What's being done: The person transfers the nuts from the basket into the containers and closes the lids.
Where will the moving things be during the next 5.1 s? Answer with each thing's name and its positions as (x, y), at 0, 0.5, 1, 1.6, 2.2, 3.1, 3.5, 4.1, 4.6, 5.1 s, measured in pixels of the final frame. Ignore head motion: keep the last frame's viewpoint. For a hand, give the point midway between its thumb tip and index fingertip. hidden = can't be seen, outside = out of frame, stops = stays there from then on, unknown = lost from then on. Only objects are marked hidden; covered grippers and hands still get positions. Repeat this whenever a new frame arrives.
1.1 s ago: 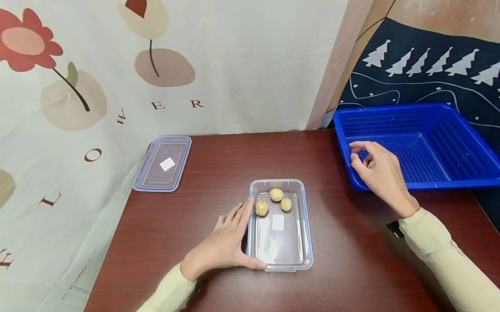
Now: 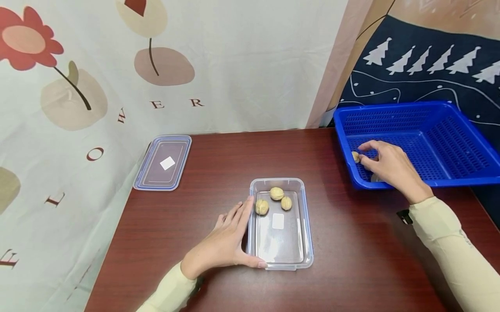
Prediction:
round tan walnut: hidden hidden (370, 164) (371, 164) (370, 156) (372, 150) (369, 153) (357, 160) (342, 170) (330, 179)
right hand: (352, 153) (358, 157) (364, 162) (365, 164) (364, 156) (366, 150) (362, 153) (351, 161) (335, 172) (324, 180)

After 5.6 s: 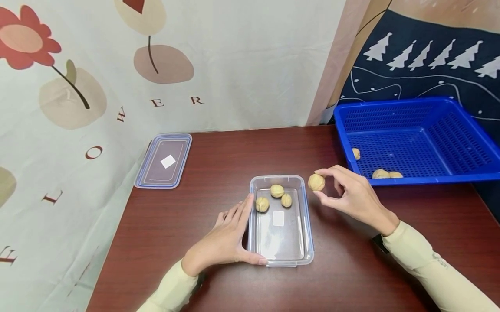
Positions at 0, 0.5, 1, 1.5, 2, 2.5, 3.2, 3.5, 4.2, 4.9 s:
round tan walnut: (316, 182) (303, 191) (297, 196) (290, 203) (283, 206) (278, 206) stops
right hand: (311, 185) (298, 194) (292, 199) (285, 205) (276, 209) (271, 208) (277, 197) (285, 193) (304, 176) (328, 165)

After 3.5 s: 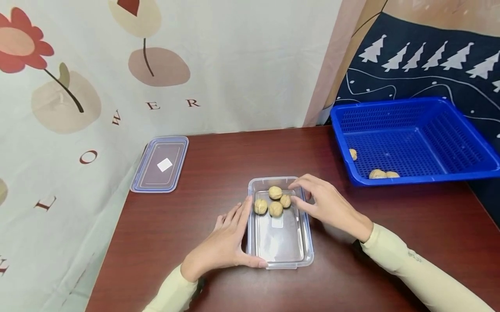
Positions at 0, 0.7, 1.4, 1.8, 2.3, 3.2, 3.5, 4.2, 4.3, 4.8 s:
right hand: (284, 194) (303, 177) (326, 166) (335, 162) (342, 159) (351, 157) (352, 158) (358, 160) (359, 160) (363, 161)

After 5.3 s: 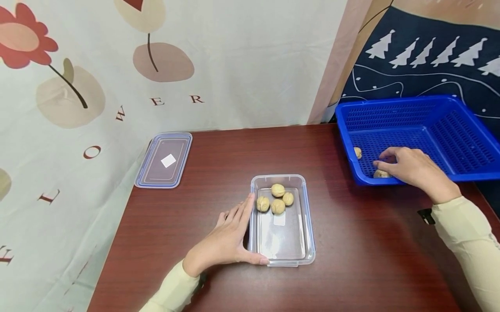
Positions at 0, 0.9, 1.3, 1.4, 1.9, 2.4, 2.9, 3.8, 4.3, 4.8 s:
large tan walnut: (381, 174) (383, 173) (387, 173) (389, 171) (390, 159) (393, 152) (394, 147) (378, 150) (366, 154) (356, 162)
right hand: (374, 161) (377, 172) (381, 175) (381, 174) (384, 158) (387, 150) (388, 146) (371, 149) (360, 156) (350, 163)

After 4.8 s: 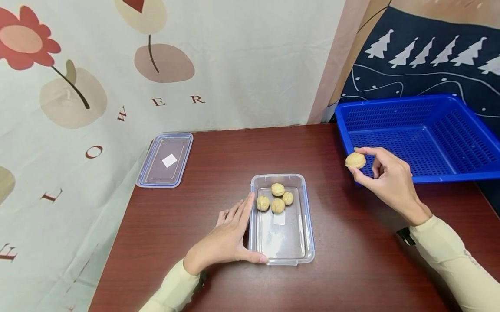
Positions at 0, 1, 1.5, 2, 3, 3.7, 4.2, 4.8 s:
large tan walnut: (355, 161) (336, 174) (321, 185) (309, 193) (294, 203) stops
right hand: (350, 163) (329, 176) (314, 187) (301, 195) (285, 203) (287, 200) (299, 182) (313, 169)

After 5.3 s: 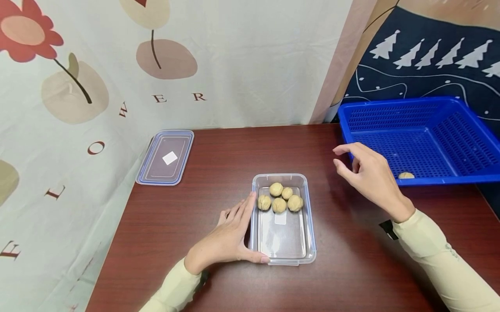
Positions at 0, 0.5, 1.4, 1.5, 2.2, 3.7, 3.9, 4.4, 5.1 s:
small tan walnut: (361, 153) (361, 153) (361, 153) (361, 153) (361, 153) (363, 159) (363, 152) (364, 145) (364, 141)
right hand: (330, 157) (345, 147) (357, 143) (356, 144) (352, 149) (352, 159) (352, 154) (355, 147) (355, 141)

